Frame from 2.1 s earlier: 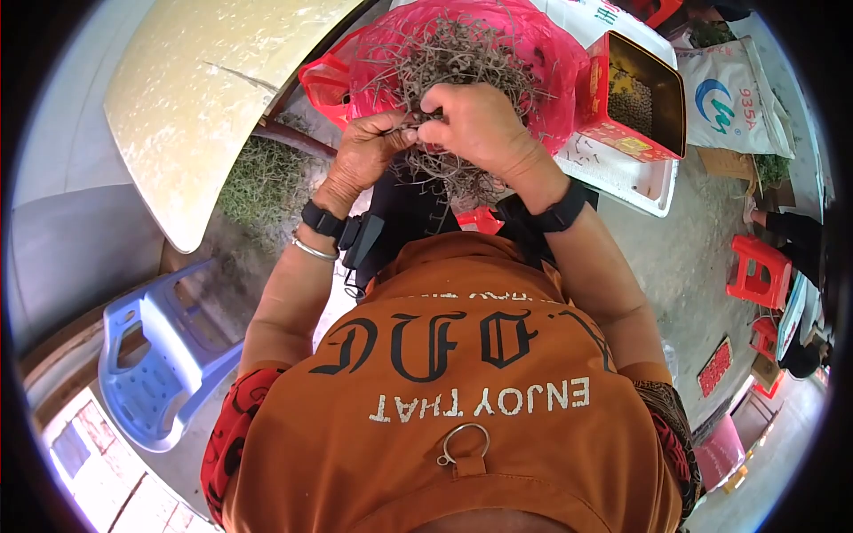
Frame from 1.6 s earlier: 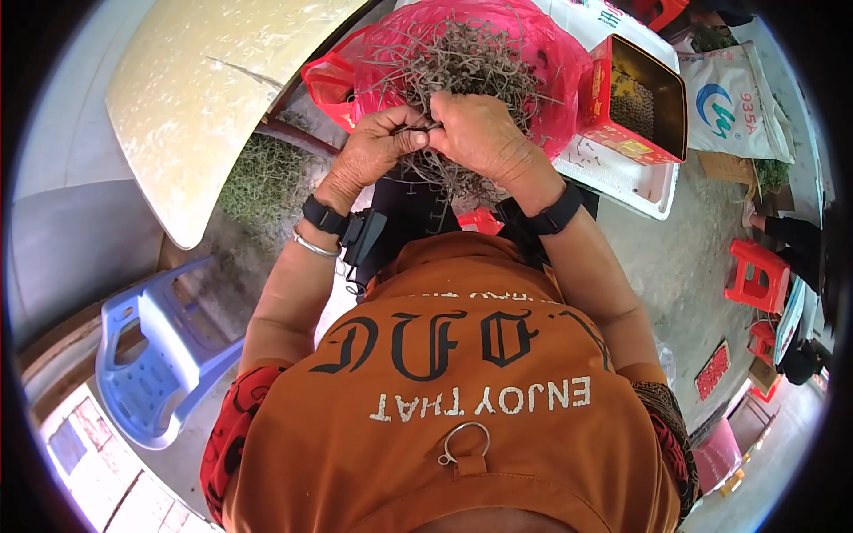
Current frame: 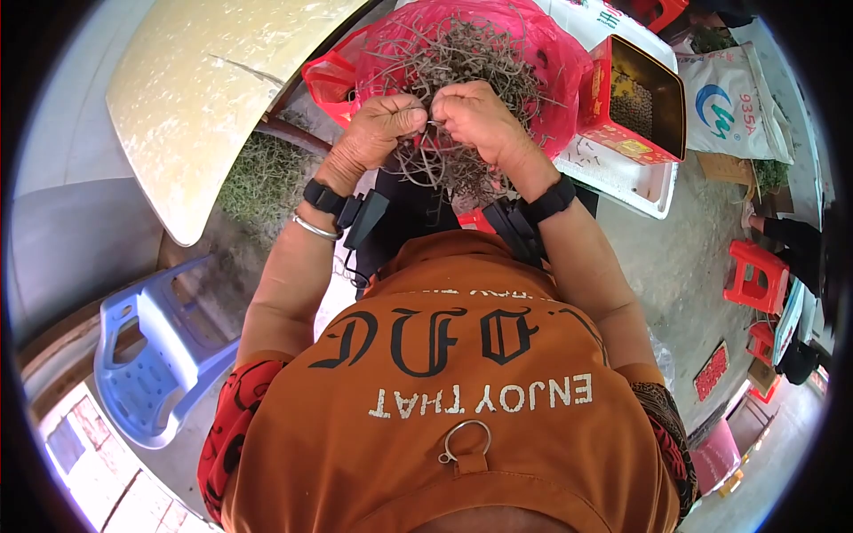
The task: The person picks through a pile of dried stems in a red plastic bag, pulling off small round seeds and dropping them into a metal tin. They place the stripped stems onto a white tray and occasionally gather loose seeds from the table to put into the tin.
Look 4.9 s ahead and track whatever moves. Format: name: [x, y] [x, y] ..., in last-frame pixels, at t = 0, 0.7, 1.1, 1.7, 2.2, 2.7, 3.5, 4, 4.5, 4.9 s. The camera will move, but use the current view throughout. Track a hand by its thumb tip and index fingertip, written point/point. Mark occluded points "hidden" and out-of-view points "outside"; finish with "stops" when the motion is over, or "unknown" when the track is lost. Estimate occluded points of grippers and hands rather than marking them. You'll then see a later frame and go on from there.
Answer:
dried stem sprig: hidden hidden hidden hidden [392, 135] [398, 138] [408, 145] [414, 144] [427, 157] [426, 152]
left hand: [421, 111]/[422, 124] [413, 88]/[415, 100] [407, 85]/[399, 94] [392, 83]/[402, 91] [376, 93]/[383, 95] [385, 125]/[380, 90] [393, 102]/[415, 70] [430, 122]/[431, 93] [434, 145]/[427, 137] [425, 138]/[421, 141]
right hand: [434, 111]/[432, 119] [436, 123]/[444, 140] [446, 172]/[463, 182] [438, 105]/[435, 101] [457, 107]/[469, 98] [413, 119]/[422, 111] [406, 143]/[414, 127] [423, 134]/[432, 134] [447, 141]/[452, 141] [455, 124]/[468, 129]

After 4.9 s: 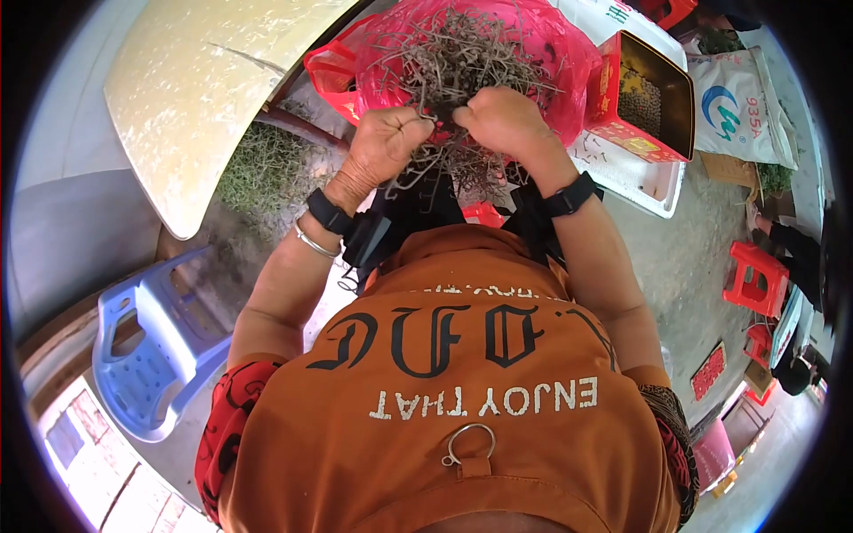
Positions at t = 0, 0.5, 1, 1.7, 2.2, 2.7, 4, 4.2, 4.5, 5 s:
dried stem sprig: [431, 144] [428, 141] [424, 142] [410, 139] [413, 139] [408, 143] [370, 146] [425, 123] [435, 126] [434, 111]
left hand: [429, 130]/[426, 133] [416, 130]/[426, 111] [415, 121]/[429, 99] [394, 99]/[412, 79] [373, 90]/[410, 80] [386, 104]/[424, 77] [357, 103]/[360, 97] [421, 122]/[416, 131] [431, 130]/[437, 136] [427, 106]/[426, 116]
right hand: [461, 116]/[474, 121] [463, 108]/[448, 106] [468, 98]/[455, 98] [442, 113]/[433, 121] [450, 91]/[445, 93] [420, 119]/[418, 110] [429, 130]/[440, 134] [427, 130]/[443, 118] [440, 142]/[455, 131] [441, 116]/[444, 117]

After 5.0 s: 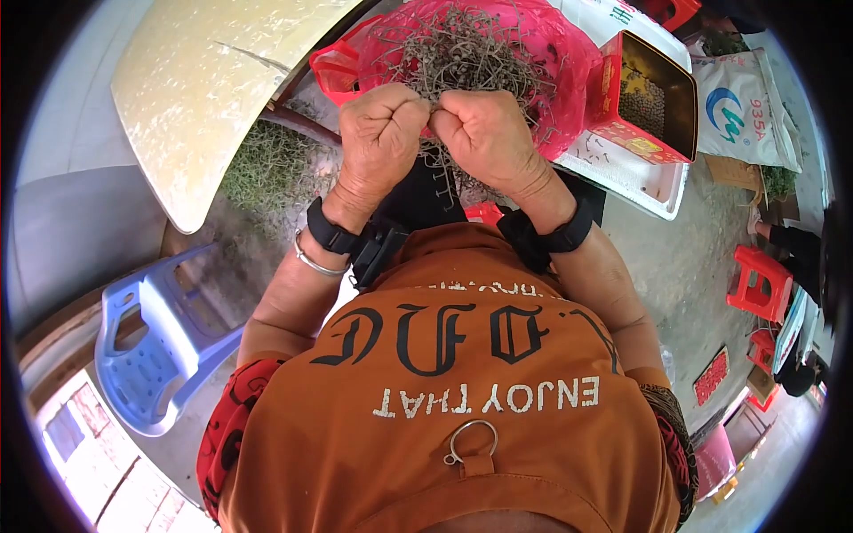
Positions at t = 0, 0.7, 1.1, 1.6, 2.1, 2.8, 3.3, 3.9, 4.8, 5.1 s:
dried stem sprig: [433, 109] [480, 123] [486, 117] [461, 106] [452, 128] [453, 139] [448, 134] [469, 139] hidden hidden
left hand: [426, 104]/[425, 114] [475, 141]/[473, 130] [477, 119]/[479, 108] [450, 99]/[452, 103] [448, 121]/[455, 127] [441, 114]/[437, 142] [451, 129]/[448, 147] [466, 135]/[451, 158] [392, 121]/[365, 106] [412, 150]/[395, 136]
right hand: [441, 115]/[443, 116] [520, 69]/[476, 90] [518, 68]/[461, 98] [503, 77]/[472, 106] [447, 138]/[466, 126] [485, 118]/[484, 123] [444, 149]/[458, 142] [497, 150]/[513, 143] [585, 83]/[581, 90] [673, 91]/[673, 88]

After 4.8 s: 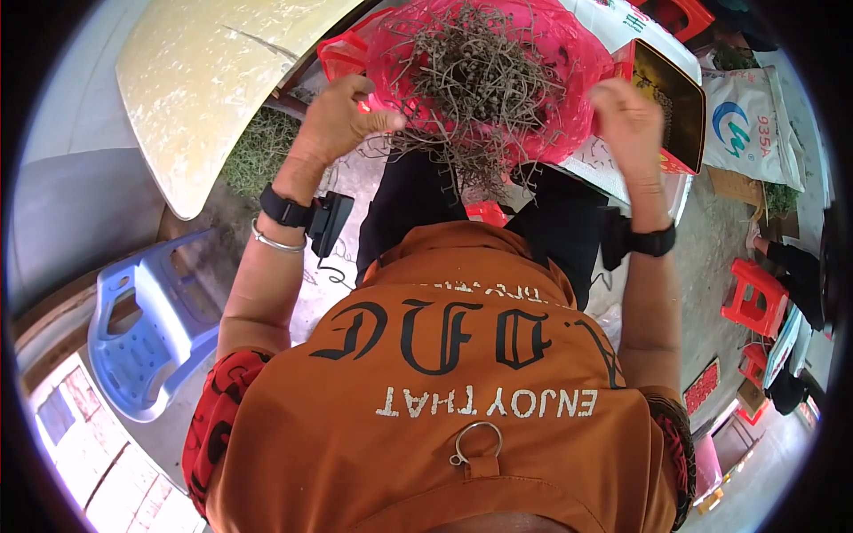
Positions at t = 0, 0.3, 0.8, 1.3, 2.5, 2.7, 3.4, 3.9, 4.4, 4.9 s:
dried stem sprig: hidden [416, 138] [410, 139] [416, 139] [429, 142] [416, 140] [417, 148] [401, 146] [386, 143] [377, 131]
left hand: [398, 115]/[371, 99] [417, 145]/[399, 130] [402, 126]/[413, 127] [405, 127]/[424, 127] [427, 141]/[430, 129] [400, 126]/[403, 119] [424, 133]/[429, 122] [382, 150]/[392, 132] [364, 145]/[370, 139] [355, 132]/[360, 125]
right hand: [596, 89]/[590, 95] [681, 102]/[682, 99] [636, 106]/[628, 94] [439, 153]/[441, 155] [464, 148]/[474, 152] [472, 139]/[472, 144] [429, 158]/[433, 159] [467, 159]/[470, 169] [449, 131]/[456, 127] [424, 123]/[444, 119]

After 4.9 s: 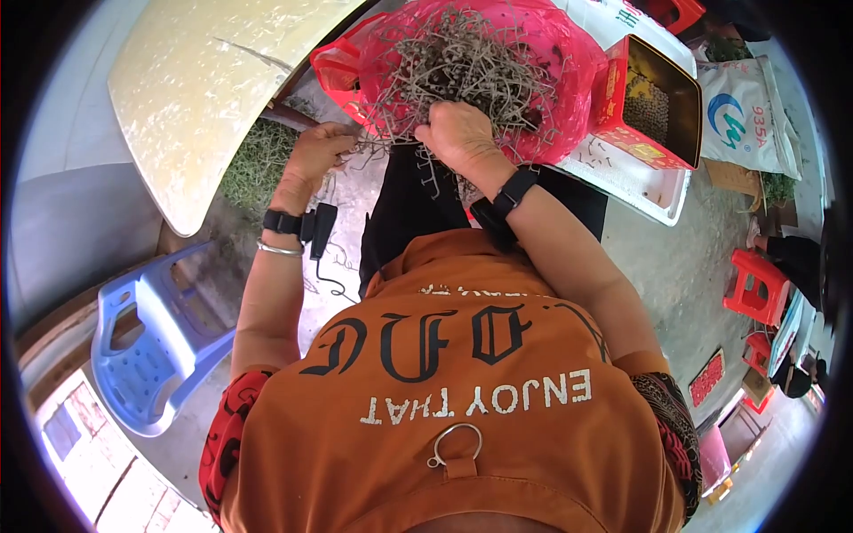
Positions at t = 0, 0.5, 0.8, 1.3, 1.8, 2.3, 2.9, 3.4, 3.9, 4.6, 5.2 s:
dried stem sprig: [373, 139] [420, 128] [454, 125] [439, 137] [432, 134] [422, 138] [438, 135] [438, 141] [447, 143] [437, 162] [431, 151]
left hand: [352, 140]/[356, 133] [435, 143]/[424, 131] [453, 128]/[444, 117] [436, 137]/[428, 136] [436, 149]/[433, 131] [431, 149]/[423, 138] [431, 140]/[435, 129] [438, 131]/[442, 140] [456, 129]/[454, 145] [432, 144]/[438, 150] [437, 144]/[442, 135]
right hand: [421, 129]/[441, 124] [439, 123]/[444, 127] [462, 124]/[466, 129] [472, 129]/[465, 133] [437, 141]/[450, 136] [427, 148]/[440, 145] [458, 142]/[459, 144] [445, 143]/[468, 140] [446, 145]/[461, 149] [480, 137]/[473, 135] [436, 158]/[446, 151]

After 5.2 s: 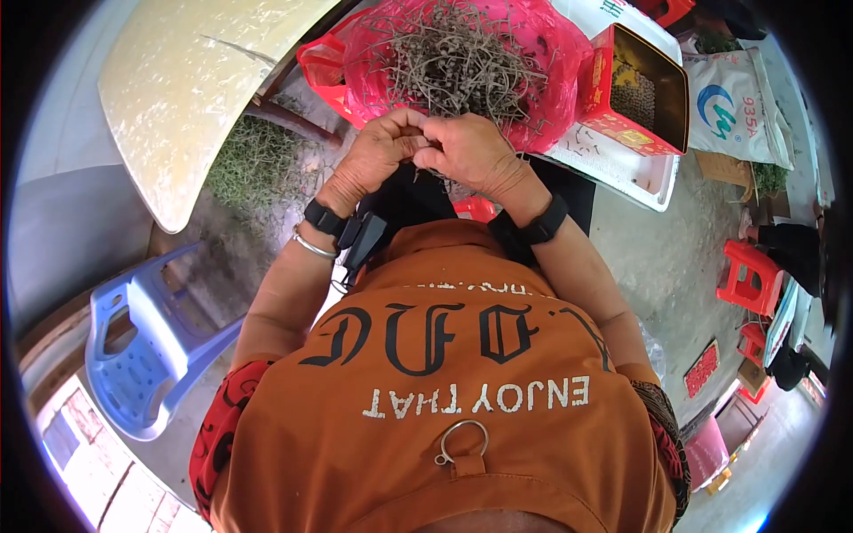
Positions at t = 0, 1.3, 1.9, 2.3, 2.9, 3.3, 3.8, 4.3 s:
long branched dried stem: hidden [403, 189] [410, 190] [414, 189] [412, 182] [425, 187] [423, 189] [408, 198]
left hand: [424, 137]/[430, 128] [410, 139]/[414, 138] [421, 134]/[422, 149] [431, 128]/[427, 155] [402, 107]/[411, 129] [411, 114]/[438, 145] [410, 118]/[428, 145] [438, 160]/[433, 159]
right hand: [423, 151]/[434, 143] [439, 130]/[451, 141] [428, 144]/[437, 145] [430, 148]/[435, 137] [436, 151]/[441, 162] [451, 130]/[442, 126] [422, 146]/[430, 144] [432, 161]/[441, 160]

